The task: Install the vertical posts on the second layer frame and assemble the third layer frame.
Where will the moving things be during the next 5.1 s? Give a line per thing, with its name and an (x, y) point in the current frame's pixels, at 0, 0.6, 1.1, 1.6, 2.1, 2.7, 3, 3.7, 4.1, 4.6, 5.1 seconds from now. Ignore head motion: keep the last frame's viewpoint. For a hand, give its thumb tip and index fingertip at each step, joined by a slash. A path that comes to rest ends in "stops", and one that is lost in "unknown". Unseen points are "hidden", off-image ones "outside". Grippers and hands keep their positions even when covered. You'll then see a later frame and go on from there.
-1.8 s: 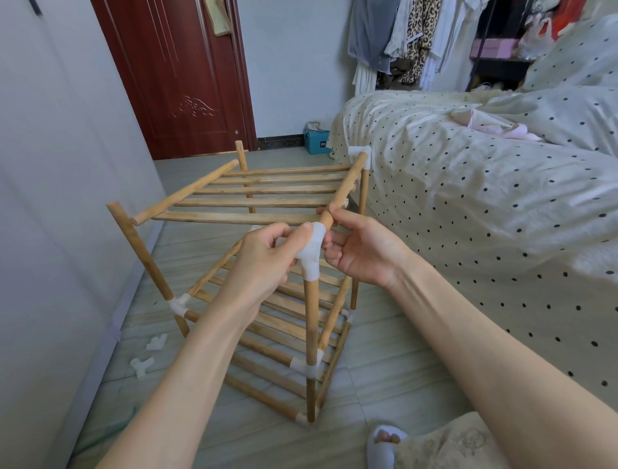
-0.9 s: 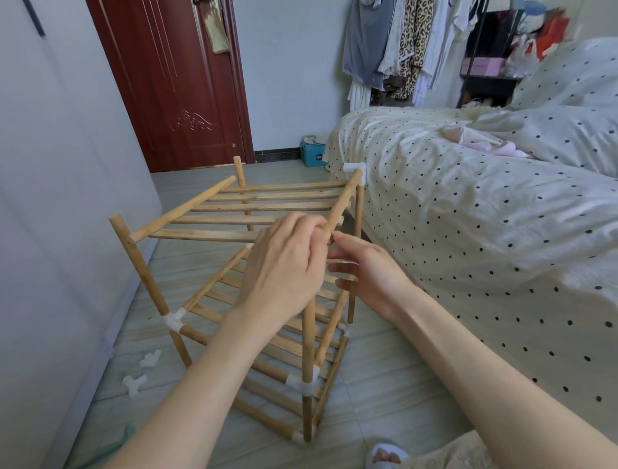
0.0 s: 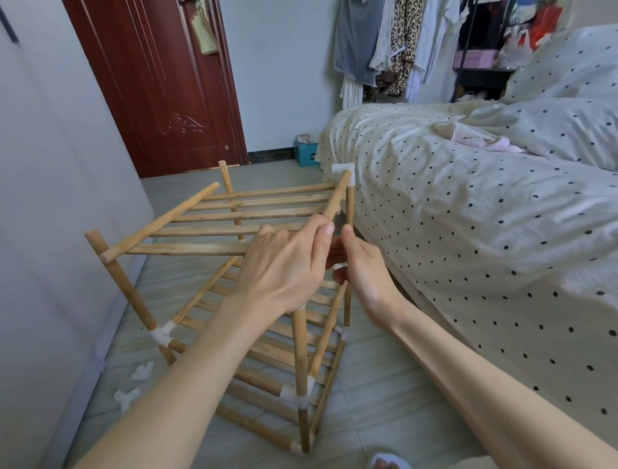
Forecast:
wooden slatted rack: (249, 295) (240, 302) (247, 305) (249, 298) (244, 296) (244, 300) (240, 291) (235, 288) (236, 293) (232, 291) (237, 289)
white plastic corner connector: hidden (294, 274) (352, 255) (347, 252) (337, 252) (335, 256) (337, 254) (341, 278) hidden hidden hidden
left hand: (324, 220)/(330, 221) (253, 261)/(280, 230) (276, 252)/(308, 220) (272, 237)/(303, 215) (270, 239)/(299, 221) (305, 224)/(306, 224) (312, 225)/(312, 225) (280, 221)/(299, 225) (276, 222)/(291, 227) (266, 214)/(259, 243) (273, 214)/(270, 241)
right hand: (345, 225)/(316, 251) (278, 311)/(317, 238) (342, 280)/(334, 251) (335, 277)/(338, 224) (315, 271)/(325, 221) (313, 275)/(316, 229) (318, 277)/(328, 201) (305, 206)/(311, 232) (300, 219)/(299, 237) (301, 221)/(306, 240) (307, 206)/(318, 240)

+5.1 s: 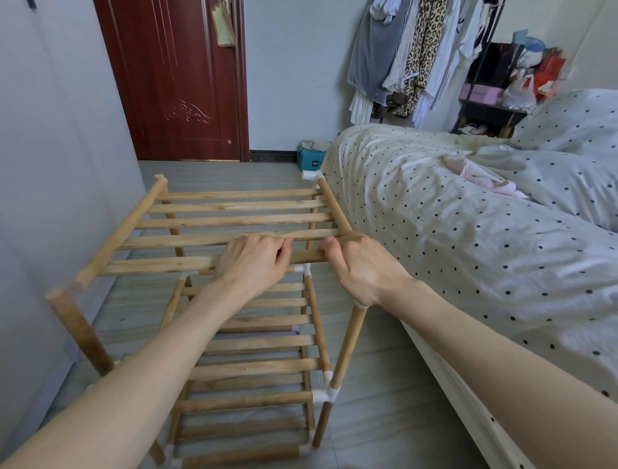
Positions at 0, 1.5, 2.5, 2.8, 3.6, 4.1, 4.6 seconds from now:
wooden slatted rack: (246, 305) (230, 301) (251, 298) stops
white plastic corner connector: hidden (339, 286) (235, 307) (239, 308) (235, 304) hidden hidden
left hand: (291, 232)/(282, 258) (367, 307)/(363, 232) (236, 261)/(254, 281) (218, 267)/(225, 280) (187, 275)/(197, 272) (282, 263)/(299, 249) (275, 250)/(285, 256)
right hand: (329, 232)/(333, 265) (337, 191)/(314, 218) (322, 209)/(325, 223) (327, 209)/(324, 226) (315, 221)/(318, 233) (321, 221)/(325, 232) (320, 222)/(323, 231)

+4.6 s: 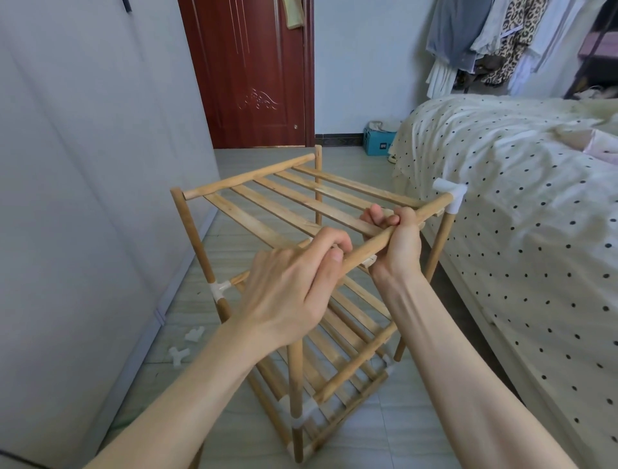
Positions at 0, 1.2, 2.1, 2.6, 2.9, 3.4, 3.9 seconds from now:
wooden slatted rack: (314, 285) (326, 278) (339, 292) (339, 292) (339, 292) (332, 282) (330, 279)
wooden rod: hidden hidden outside (197, 435) (208, 375) (246, 271) (286, 253)
white plastic corner connector: hidden (433, 257) hidden hidden (449, 242) (432, 243) (429, 242)
left hand: (335, 241)/(347, 249) (415, 294)/(433, 249) outside/(192, 439) (199, 444)/(205, 421) (223, 378)/(233, 359) (293, 267)/(314, 239) (326, 258)/(351, 236)
right hand: (389, 210)/(392, 221) (454, 225)/(443, 216) (258, 460)/(258, 433) (263, 436)/(272, 415) (284, 362)/(291, 343) (472, 237)/(469, 243) (461, 244)/(434, 272)

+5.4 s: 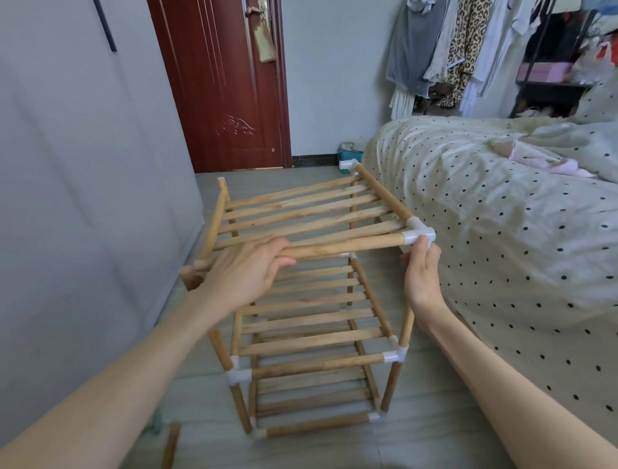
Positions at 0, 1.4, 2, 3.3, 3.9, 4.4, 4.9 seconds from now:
wooden slatted rack: (309, 295) (326, 307) (326, 307) (326, 307) (335, 283) stops
white plastic corner connector: (164, 371) (164, 371) (175, 393) (187, 289) (174, 256) (177, 259) (189, 255)
white plastic corner connector: (418, 233) hidden hidden (364, 247) stops
left hand: (296, 252)/(292, 249) (141, 419)/(141, 392) (165, 395)/(168, 387) (191, 296)/(189, 270) (177, 263)/(167, 241) (177, 266)/(174, 241) (192, 263)/(188, 237)
right hand: (425, 233)/(409, 239) (186, 423)/(195, 404) (203, 432)/(207, 414) (201, 314)/(183, 308) (236, 242)/(225, 257) (240, 240)/(225, 253) (241, 239)/(224, 253)

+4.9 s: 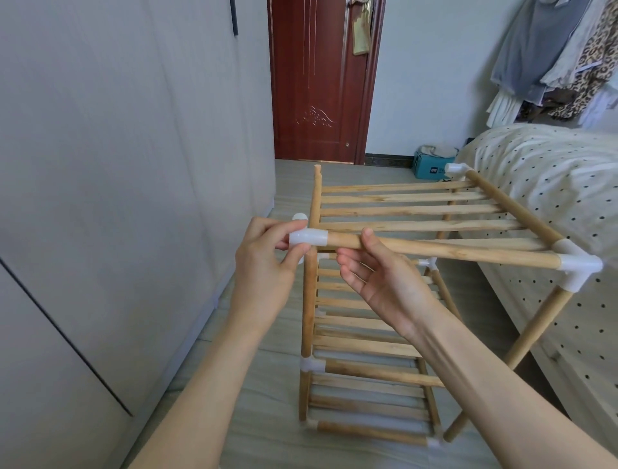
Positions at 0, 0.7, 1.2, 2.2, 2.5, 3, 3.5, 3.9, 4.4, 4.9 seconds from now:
wooden slatted rack: (406, 290) (412, 291) (410, 288) (414, 293) (414, 295) (410, 291) (384, 284) (377, 279) (368, 279) (359, 279)
wooden rod: (442, 250) (470, 247) (474, 241) (476, 252) (480, 261) (480, 263) (511, 236) (528, 230) (533, 229) (527, 218)
white plastic corner connector: (306, 236) (333, 241) (338, 234) (339, 248) (341, 254) (358, 266) (449, 279) (484, 282) (479, 279) (523, 279)
left hand: (306, 243)/(310, 217) (355, 264)/(323, 231) (336, 265)/(330, 255) (338, 275)/(334, 255) (349, 278)/(341, 258) (348, 201)/(377, 209) (431, 243)/(450, 248) (476, 288)/(475, 252) (455, 296)/(448, 264) (501, 289)/(480, 275)
right hand: (360, 229)/(342, 240) (389, 223)/(367, 235) (397, 216)/(375, 227) (398, 229)/(375, 239) (398, 237)/(382, 253) (400, 247)/(393, 264) (484, 236)/(444, 248) (498, 235)/(480, 256) (488, 251)/(474, 269) (527, 251)/(508, 263)

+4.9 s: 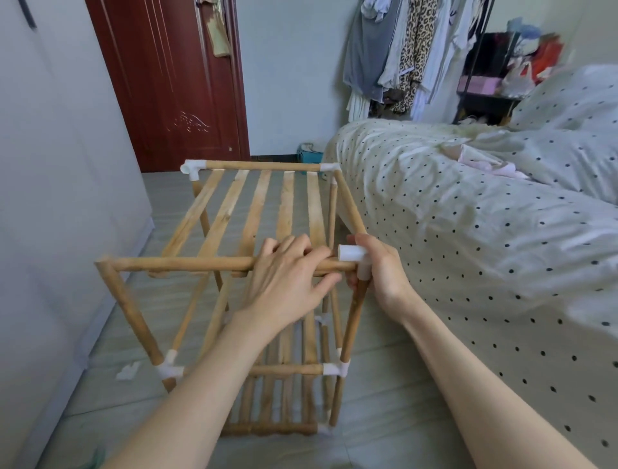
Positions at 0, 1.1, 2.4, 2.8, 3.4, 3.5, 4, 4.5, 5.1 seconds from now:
white plastic corner connector: (357, 258) (362, 254) (345, 252) (349, 248) (357, 256) (359, 255) (358, 250) (350, 253) (336, 253)
left hand: (341, 272)/(327, 262) (328, 241)/(324, 236) (347, 246)/(323, 246) (350, 240)/(328, 244) (350, 248)/(324, 255) (353, 249)/(327, 253) (376, 254)/(330, 260) (368, 255)/(332, 254) (343, 254)/(322, 258)
right hand: (356, 233)/(346, 246) (363, 234)/(348, 237) (351, 229)/(342, 245) (357, 230)/(349, 244) (346, 234)/(335, 239) (344, 231)/(338, 238) (341, 201)/(342, 205) (341, 200)/(344, 206) (338, 234)/(334, 250)

